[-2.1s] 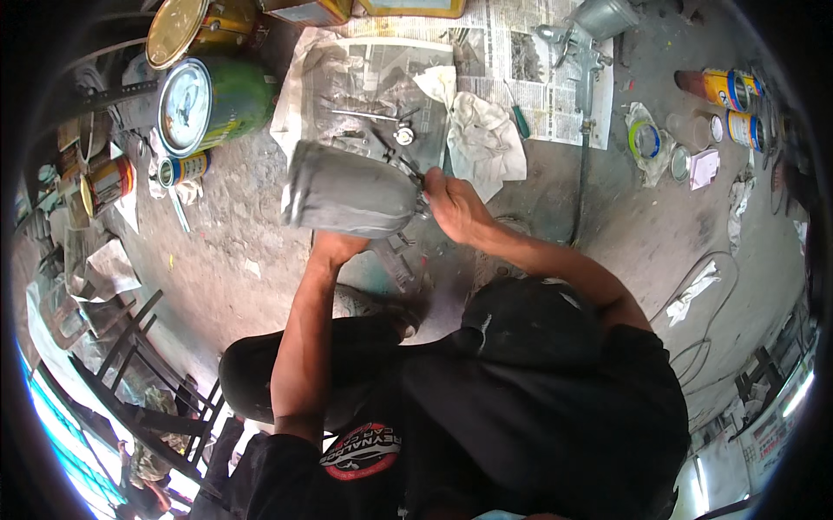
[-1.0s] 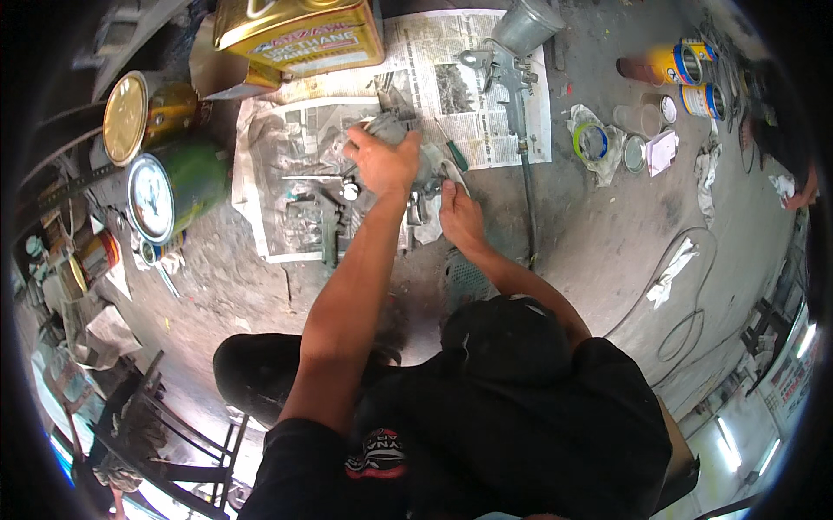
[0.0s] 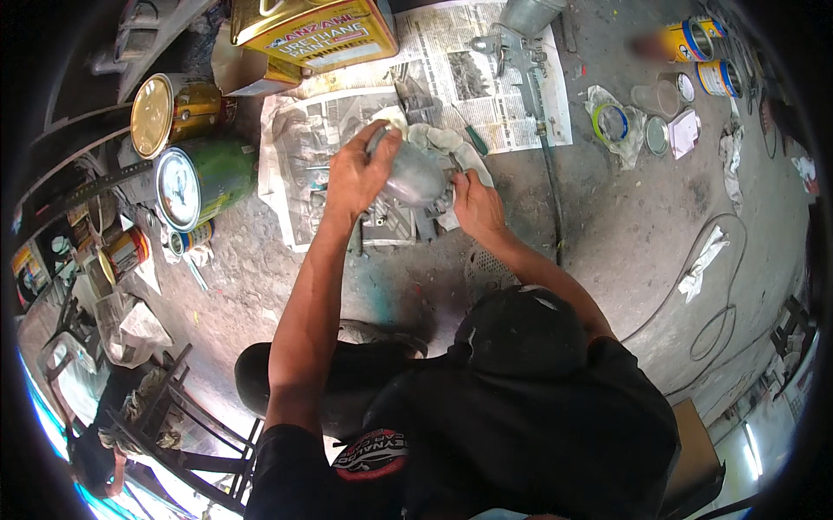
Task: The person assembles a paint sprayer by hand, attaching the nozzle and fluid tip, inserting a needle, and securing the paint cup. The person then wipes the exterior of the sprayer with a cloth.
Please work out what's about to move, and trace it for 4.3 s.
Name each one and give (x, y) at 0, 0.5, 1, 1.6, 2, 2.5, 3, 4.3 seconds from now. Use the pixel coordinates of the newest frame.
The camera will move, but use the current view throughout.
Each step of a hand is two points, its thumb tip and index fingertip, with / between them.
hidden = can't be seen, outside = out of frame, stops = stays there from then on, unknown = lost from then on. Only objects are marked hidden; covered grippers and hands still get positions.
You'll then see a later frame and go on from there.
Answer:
spray gun with silver paint cup: (414, 182) (418, 159) (423, 158) (403, 171) (414, 183) (405, 160) (389, 157) (406, 143)
rusty wrench: (457, 169) (464, 166) (464, 165) (446, 193) (460, 199) (456, 153) (490, 193) (490, 193)
green-handled tool: (475, 138) (475, 138) (475, 138) (475, 138) (475, 138) (480, 130) (486, 121) (481, 104)
left hand: (396, 133)/(375, 128) (423, 131)/(396, 140) (426, 127)/(384, 142) (415, 145)/(386, 132) (430, 162)/(415, 133) (405, 130)/(380, 124) (376, 124)/(328, 141) (403, 107)/(336, 134)
right hand: (457, 176)/(465, 181) (456, 178)/(472, 187) (462, 194)/(471, 183) (448, 202)/(453, 194) (455, 169)/(458, 151) (451, 126)/(441, 108) (468, 138)/(465, 128) (447, 139)/(460, 142)

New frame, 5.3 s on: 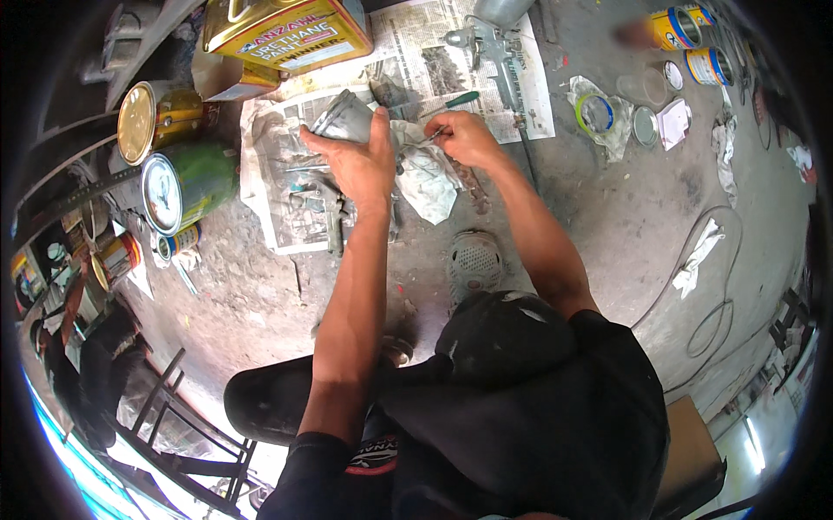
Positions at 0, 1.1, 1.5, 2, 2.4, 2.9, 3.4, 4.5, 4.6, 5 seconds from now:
spray gun with silver paint cup: (357, 133) (374, 136) (352, 109) stops
bare metal spray gun body without cup: (331, 212) (331, 212) (331, 212) (331, 212) (328, 211) (330, 202) (278, 212) (308, 221) (307, 216) (309, 214)
small metal valve pin: (433, 135) (419, 136) (450, 129) (483, 124) (464, 92) (453, 133) (367, 156) (361, 195) (360, 197) (363, 206)
left hand: (384, 110)/(296, 134) (375, 103)/(303, 129) (352, 71)/(280, 111) (286, 140)/(276, 143) (335, 233)/(314, 224) (343, 223)/(317, 214) (272, 220)/(291, 209) (292, 222)/(318, 224) (294, 220)/(319, 219) (321, 217)/(334, 219)
right hand: (438, 142)/(428, 134) (416, 148)/(421, 145) (453, 136)/(450, 129) (475, 125)/(477, 121) (463, 99)/(468, 87) (444, 139)/(443, 128) (371, 160)/(367, 152) (368, 199)/(365, 193) (370, 201)/(367, 197) (376, 205)/(371, 198)

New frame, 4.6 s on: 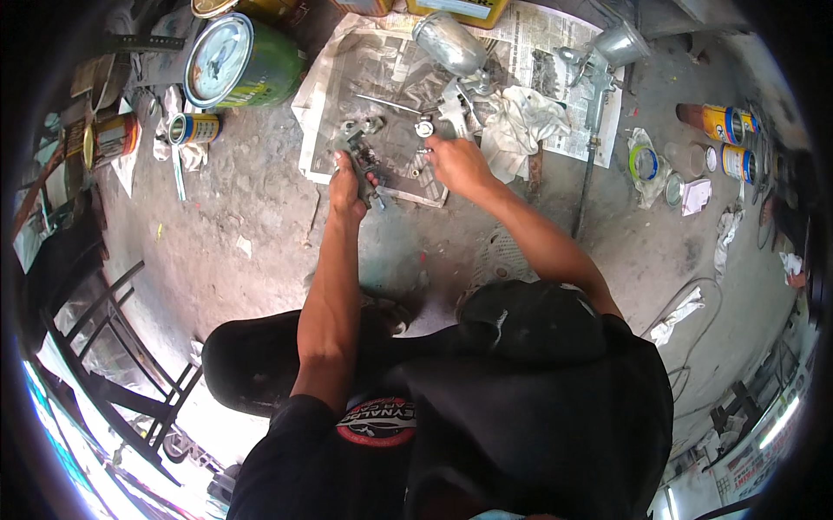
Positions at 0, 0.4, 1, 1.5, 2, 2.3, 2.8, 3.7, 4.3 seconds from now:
spray gun with silver paint cup: (461, 65) (461, 65) (461, 65) (456, 71) (465, 65) (465, 69) (469, 72) (505, 86) (503, 83)
bare metal spray gun body without cup: (353, 152) (351, 151) (362, 138) (367, 151) stops
white cloth rag: (519, 126) (519, 126) (512, 135) (528, 135) (506, 133) (509, 130) (508, 142) (543, 128) (543, 128)
left hand: (338, 150)/(362, 160) (364, 159)/(374, 167) (376, 139)/(357, 143) (469, 125)/(425, 107) (488, 129)/(475, 121) (450, 113)/(464, 127) (435, 121)/(459, 137) (473, 153)/(449, 126) (487, 133)/(457, 113)
right hand: (434, 159)/(432, 154) (436, 165)/(433, 156) (543, 119)/(548, 113) (564, 112)/(552, 119) (513, 99)/(515, 94) (505, 107)/(502, 97) (522, 149)/(518, 139) (499, 140)/(504, 140) (497, 138)/(497, 137)

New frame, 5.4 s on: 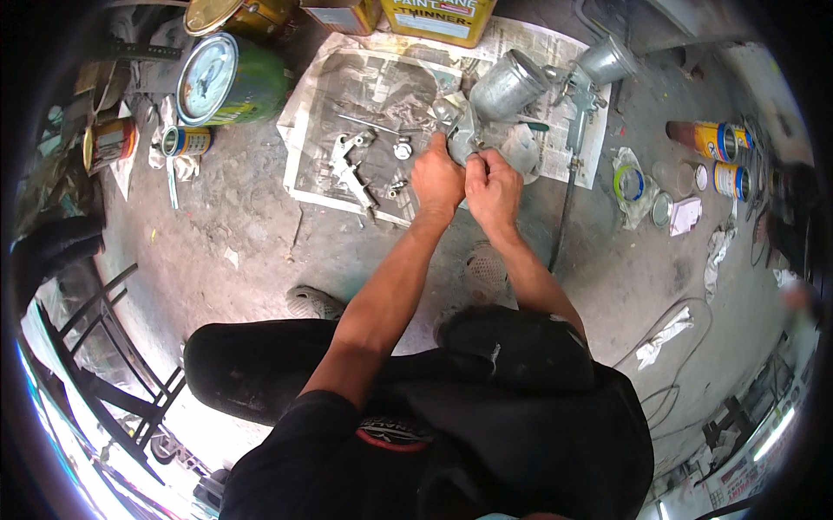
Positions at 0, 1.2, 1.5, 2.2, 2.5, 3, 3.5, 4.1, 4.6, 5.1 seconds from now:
spray gun with silver paint cup: (488, 108) (491, 111) (487, 109) (480, 112) (474, 117) (508, 111) (462, 92) (459, 92) (473, 92) (487, 91)
left hand: (466, 155)/(444, 149) (448, 155)/(437, 135) (455, 154)/(436, 146) (466, 168)/(444, 161) (465, 180)/(446, 169) (484, 191)/(466, 153) (344, 169)/(341, 173) (343, 181)/(330, 180) (348, 176)/(334, 176) (439, 178)/(437, 175)
right hand: (474, 155)/(475, 164) (469, 161)/(475, 167) (468, 160)/(469, 172) (468, 172)/(479, 176) (445, 177)/(468, 158) (471, 157)/(483, 146) (471, 128)/(480, 110) (471, 135)/(487, 109) (476, 131)/(486, 113) (484, 139)/(497, 122)

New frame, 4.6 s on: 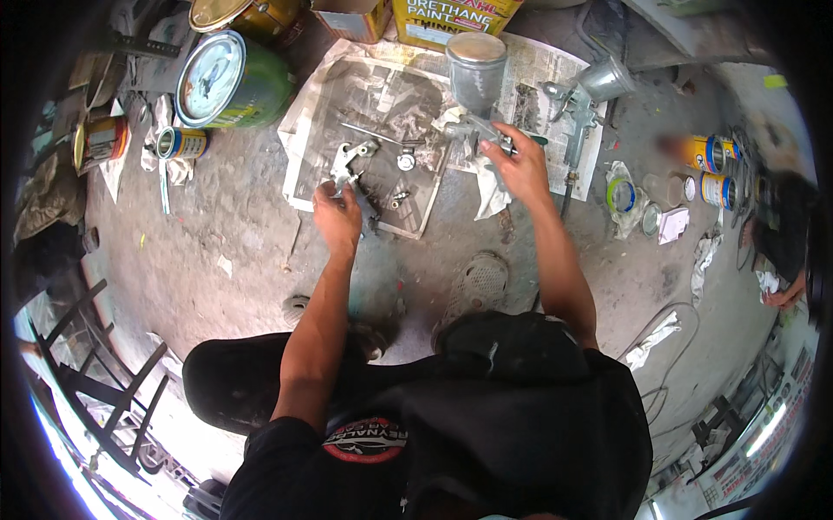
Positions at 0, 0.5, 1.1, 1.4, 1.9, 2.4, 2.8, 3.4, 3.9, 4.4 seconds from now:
spray gun with silver paint cup: (478, 107) (489, 106) (537, 88) (559, 105) (509, 135) (506, 136) (513, 135) stops
bare metal spray gun body without cup: (346, 175) (346, 175) (346, 175) (346, 175) (346, 175) (346, 175) (346, 175) (346, 179) (349, 178) (363, 170)
white cloth rag: (489, 186) (489, 186) (489, 186) (489, 186) (487, 173) (485, 175) (485, 162) stops
left hand: (348, 186)/(333, 185) (444, 191)/(441, 188) (434, 200)/(430, 197) (490, 183)/(482, 166) (473, 162)/(474, 145) (470, 166)/(465, 149) (473, 204)/(467, 177) (363, 204)/(346, 207) (378, 193)/(365, 206) (381, 196)/(385, 195)
right hand: (480, 145)/(489, 128) (489, 154)/(501, 137) (535, 124)/(549, 113) (560, 148)/(569, 134) (528, 181)/(536, 164) (521, 178)/(530, 160) (520, 177)/(533, 161) (513, 148)/(521, 136) (448, 193)/(453, 181) (417, 184)/(421, 173)

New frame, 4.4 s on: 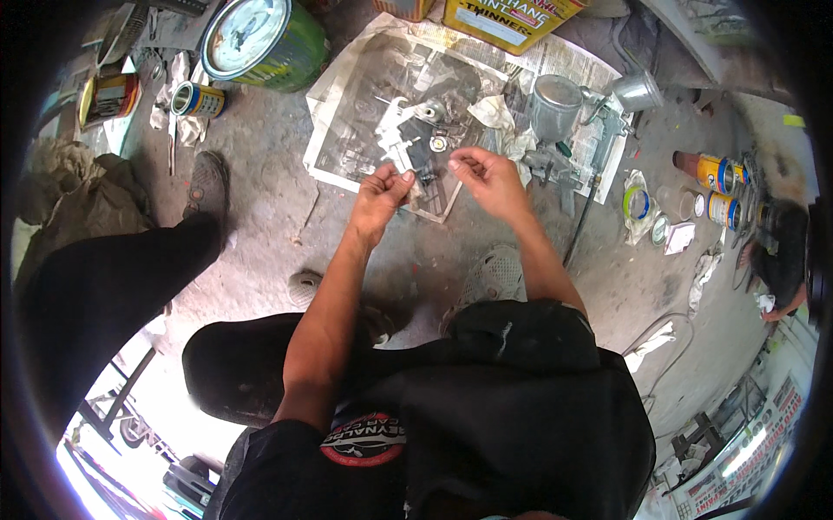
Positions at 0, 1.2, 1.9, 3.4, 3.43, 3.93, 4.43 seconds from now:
bare metal spray gun body without cup: (396, 146) (439, 169) (373, 180) (418, 165) (423, 164) (442, 156) (446, 167)
long metal sprayer needle: (404, 112) (404, 112) (405, 111) (438, 172) (441, 169) (481, 136) hidden
left hand: (411, 175)/(414, 175) (382, 142)/(399, 145) (349, 156)/(369, 157) (436, 168)/(428, 150) (441, 167)/(432, 150) (461, 171)/(451, 156) (463, 174)/(450, 167)
right hand: (451, 166)/(454, 156) (436, 190)/(431, 181) (432, 118)/(435, 116) (436, 179)/(439, 165) (439, 179)/(441, 161) (473, 150)/(470, 150) (480, 150)/(482, 136)

